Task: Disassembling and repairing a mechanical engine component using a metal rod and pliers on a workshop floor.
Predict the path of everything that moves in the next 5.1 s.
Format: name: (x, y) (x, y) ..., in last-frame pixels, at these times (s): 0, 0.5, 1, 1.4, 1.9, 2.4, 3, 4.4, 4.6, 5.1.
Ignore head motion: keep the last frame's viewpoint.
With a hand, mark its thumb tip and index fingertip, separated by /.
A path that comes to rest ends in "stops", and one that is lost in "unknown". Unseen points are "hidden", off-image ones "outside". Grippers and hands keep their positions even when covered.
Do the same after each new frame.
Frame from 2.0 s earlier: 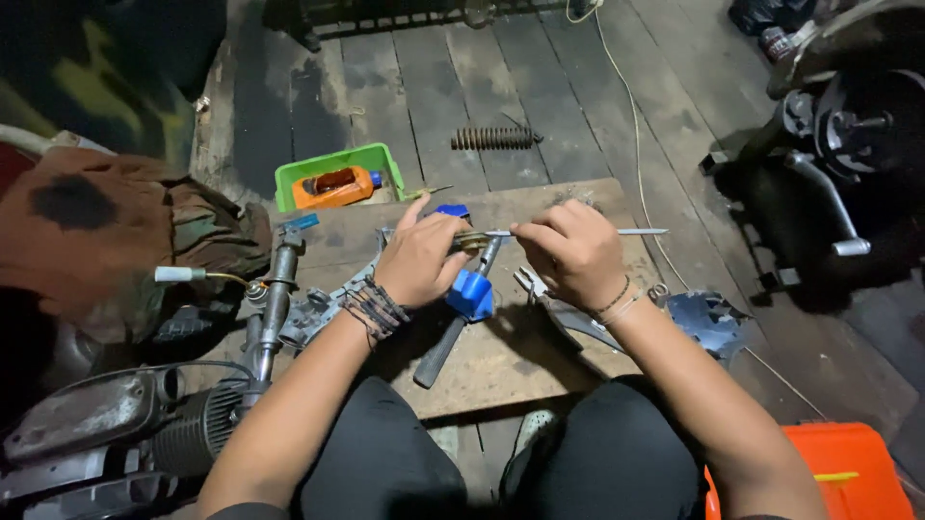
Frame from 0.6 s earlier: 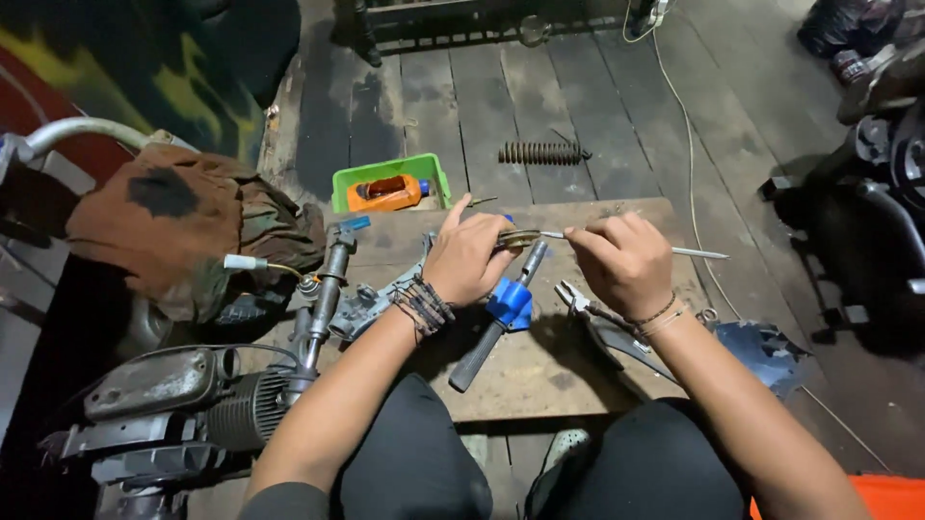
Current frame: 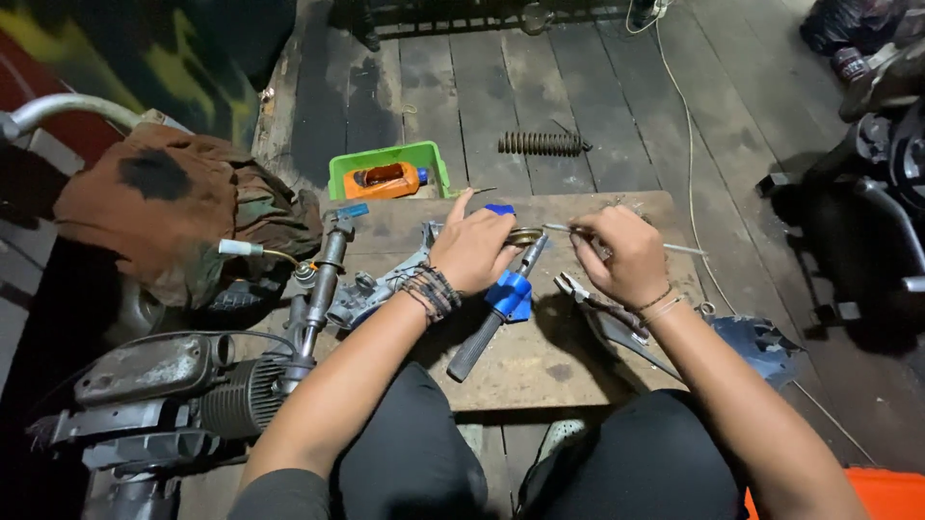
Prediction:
long thin metal rod: (624, 240) (554, 229) (371, 376) (345, 429) (574, 215) (607, 224) (614, 220) (608, 215) stops
round brass grooved pulley: (520, 235) (501, 228) (486, 222) (485, 217) (504, 224) (515, 232) (511, 236) (515, 237) (515, 232) (510, 230)
left hand: (515, 248)/(508, 234) (542, 276)/(540, 273) (507, 236)/(510, 216) (500, 236)/(482, 226) (496, 224)/(490, 222) (514, 245)/(506, 229) (516, 240)/(507, 228) (517, 244)/(508, 229) (514, 242)/(507, 227) (508, 242)/(502, 226)
right hand: (576, 231)/(574, 222) (529, 257)/(521, 217) (375, 394)/(315, 356) (375, 438)/(289, 407) (550, 234)/(551, 193) (565, 231)/(567, 221) (557, 229)/(572, 228) (553, 226)/(555, 219) stops

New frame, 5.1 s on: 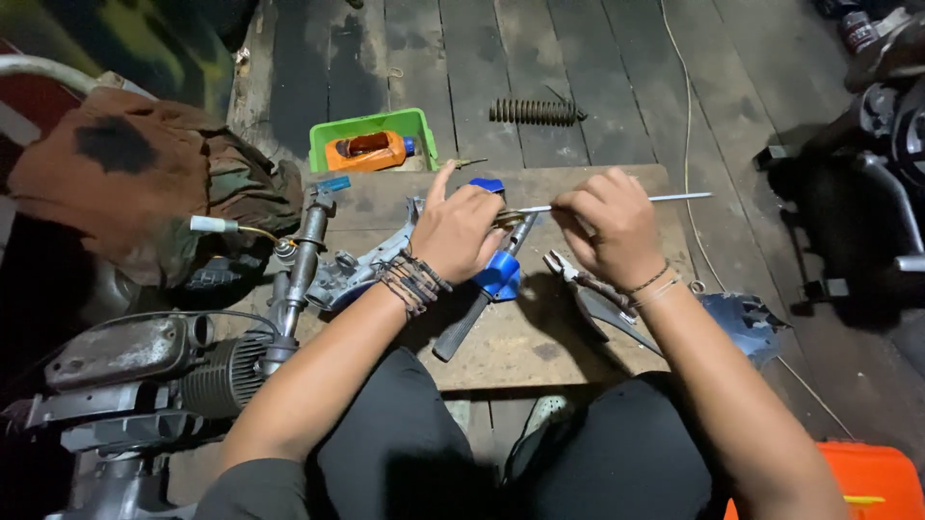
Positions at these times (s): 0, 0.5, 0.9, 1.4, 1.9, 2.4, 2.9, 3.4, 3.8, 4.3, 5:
long thin metal rod: (611, 204) (614, 204) (617, 201) (609, 205) (623, 204) (627, 202) (622, 205) (632, 203) (617, 207) stops
right hand: (555, 210)/(556, 205) (555, 208)/(558, 205) (556, 207)/(556, 205) (553, 210)/(555, 207) (566, 208)/(570, 205) (572, 201)/(574, 200) (564, 209)/(567, 207) (565, 209)/(569, 206) (555, 216)/(558, 211) stops

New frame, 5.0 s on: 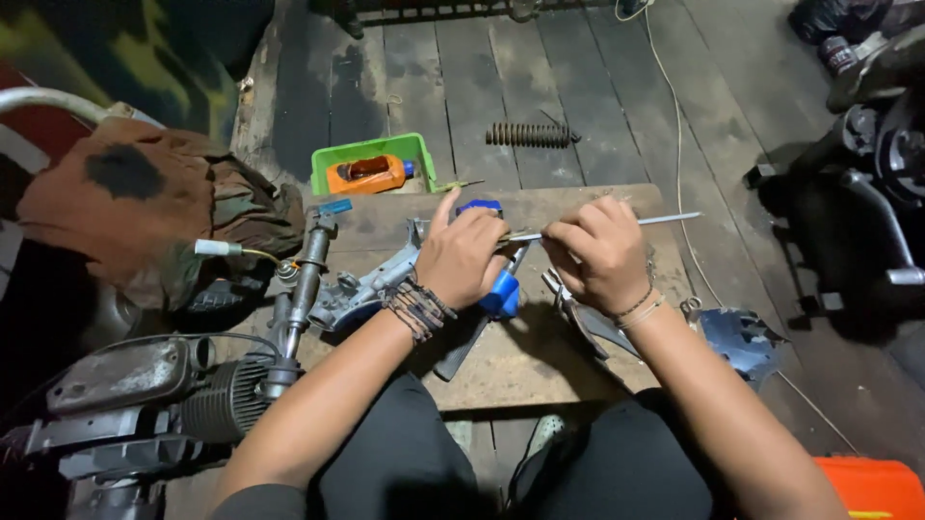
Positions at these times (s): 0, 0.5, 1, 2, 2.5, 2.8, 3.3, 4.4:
long thin metal rod: (604, 227) (615, 223) (609, 219) (616, 218) (594, 221) (593, 221) (613, 219) (620, 216)

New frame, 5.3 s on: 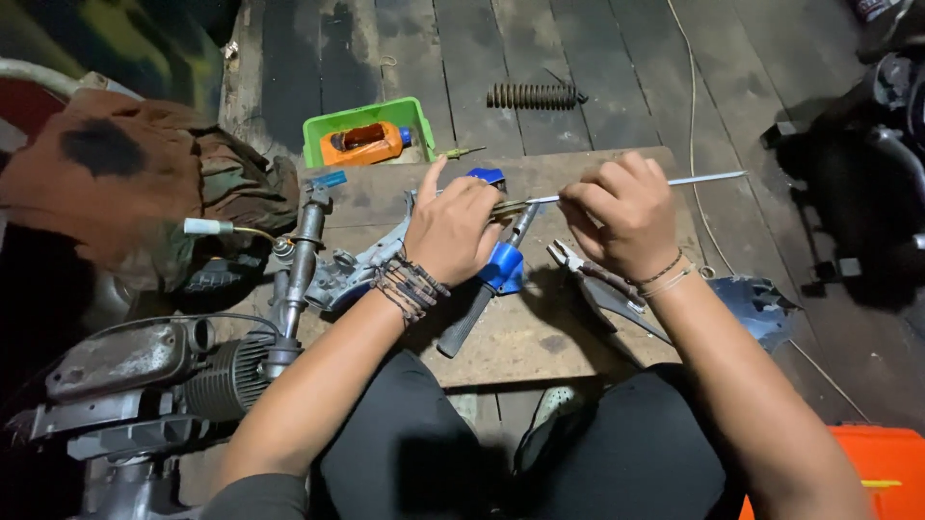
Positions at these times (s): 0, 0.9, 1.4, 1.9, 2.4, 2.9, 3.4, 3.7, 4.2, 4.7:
long thin metal rod: (636, 188) (634, 190) (630, 192) (627, 193) (631, 192) (632, 194) (628, 198) stops

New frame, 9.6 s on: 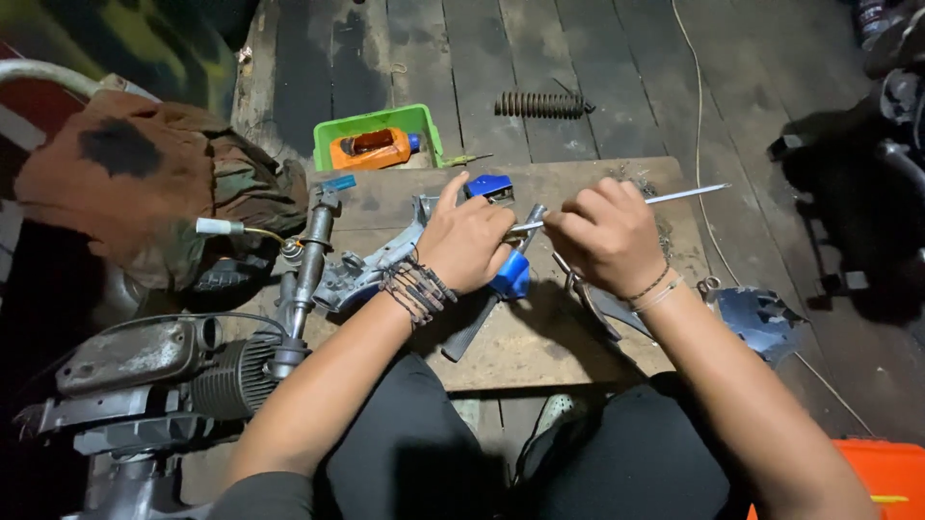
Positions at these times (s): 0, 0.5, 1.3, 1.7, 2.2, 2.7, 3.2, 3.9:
long thin metal rod: (619, 207) (626, 204) (649, 198) (639, 201) (638, 217) (602, 238) (609, 250) (619, 266)
round brass grooved pulley: (509, 235) (508, 230) (511, 215) (508, 217) (494, 218) (498, 227) hidden hidden
left hand: (507, 240)/(501, 229) (506, 237)/(501, 226) (502, 227)/(513, 206) (503, 225)/(517, 204) (487, 236)/(483, 226) (494, 239)/(490, 226) (518, 245)/(517, 242) (510, 236)/(505, 222)
right hand: (551, 216)/(553, 217) (558, 214)/(556, 213) (576, 201)/(578, 197) (566, 205)/(569, 202) (580, 222)/(589, 208) (585, 230)/(574, 218) (580, 252)/(580, 247) outside/(240, 462)

